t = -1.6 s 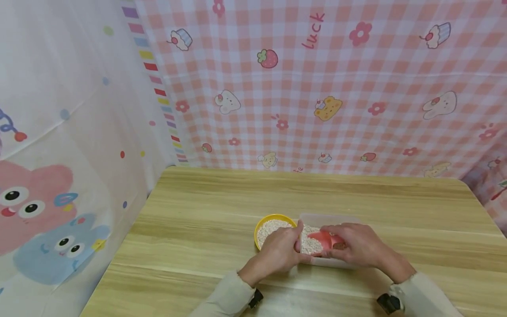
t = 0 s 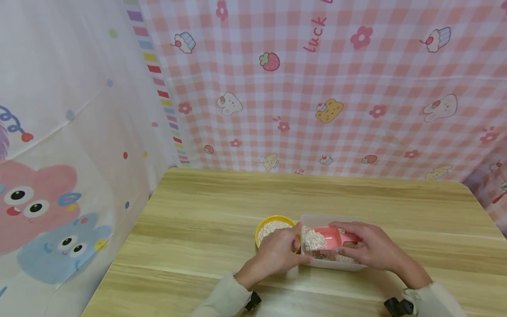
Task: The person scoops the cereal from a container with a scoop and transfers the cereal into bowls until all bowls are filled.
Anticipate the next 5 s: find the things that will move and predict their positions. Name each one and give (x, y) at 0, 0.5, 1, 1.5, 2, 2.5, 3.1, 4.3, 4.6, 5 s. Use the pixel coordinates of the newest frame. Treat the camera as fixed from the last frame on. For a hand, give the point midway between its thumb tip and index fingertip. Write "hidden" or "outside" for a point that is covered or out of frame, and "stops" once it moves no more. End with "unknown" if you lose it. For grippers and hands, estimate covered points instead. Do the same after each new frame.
pink plastic scoop: (326, 239) (327, 237) (326, 236) (327, 236) (328, 231) (317, 225) (301, 226) (289, 231) stops
left hand: (305, 236) (288, 227) (274, 224) (271, 230) stops
right hand: (327, 234) (327, 232) (327, 232) (327, 231) (330, 228) (319, 222) (303, 222) (288, 226) stops

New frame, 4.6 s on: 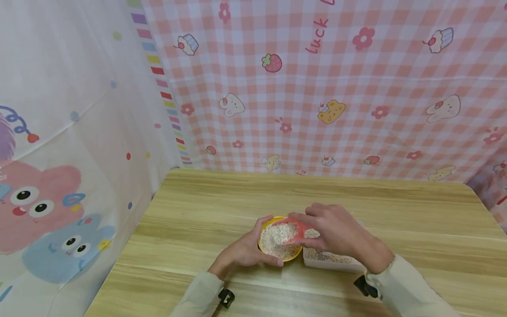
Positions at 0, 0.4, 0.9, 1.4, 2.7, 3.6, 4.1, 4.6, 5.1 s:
pink plastic scoop: (291, 232) (293, 233) (299, 233) (307, 228) (353, 235) (348, 236) (339, 235) (326, 235) (326, 245)
left hand: (275, 233) (275, 233) (275, 233) (276, 233) (276, 232) (297, 231) (307, 235) stops
right hand: (290, 227) (291, 230) (295, 230) (306, 225) (347, 233) (342, 237) (334, 233) (320, 233) (321, 243)

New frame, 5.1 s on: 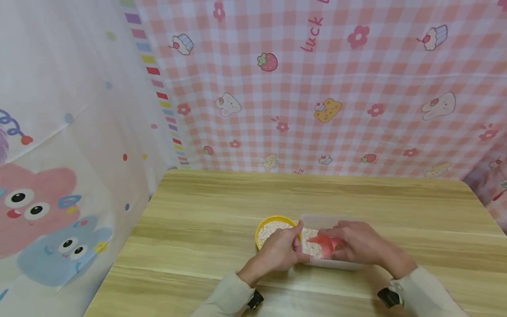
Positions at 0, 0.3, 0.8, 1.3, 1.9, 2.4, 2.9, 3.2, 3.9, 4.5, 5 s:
pink plastic scoop: (324, 244) (322, 244) (323, 243) (324, 242) (325, 240) (326, 238) (326, 237) (326, 237) (325, 236) (327, 232) (326, 225)
left hand: (303, 235) (304, 235) (304, 235) (304, 235) (304, 234) (301, 232) (279, 219) (267, 217) (265, 227) (272, 233) (272, 232)
right hand: (319, 241) (320, 241) (320, 240) (323, 238) (326, 235) (326, 234) (326, 233) (326, 232) (326, 232) (330, 229) (328, 222)

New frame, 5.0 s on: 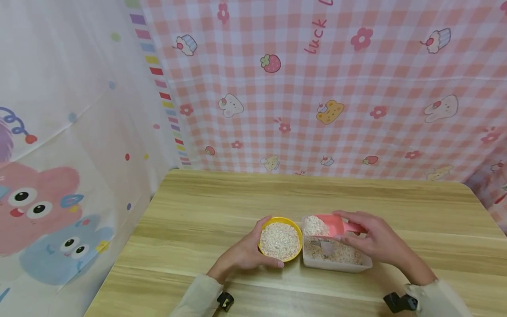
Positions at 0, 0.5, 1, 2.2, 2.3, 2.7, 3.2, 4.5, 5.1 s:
pink plastic scoop: (328, 226) (310, 220) (297, 219) (295, 217) (296, 217) (299, 218) (303, 218) (329, 226) (327, 240)
right hand: (330, 223) (311, 217) (301, 217) (295, 215) (296, 215) (297, 216) (301, 216) (329, 224) (328, 237)

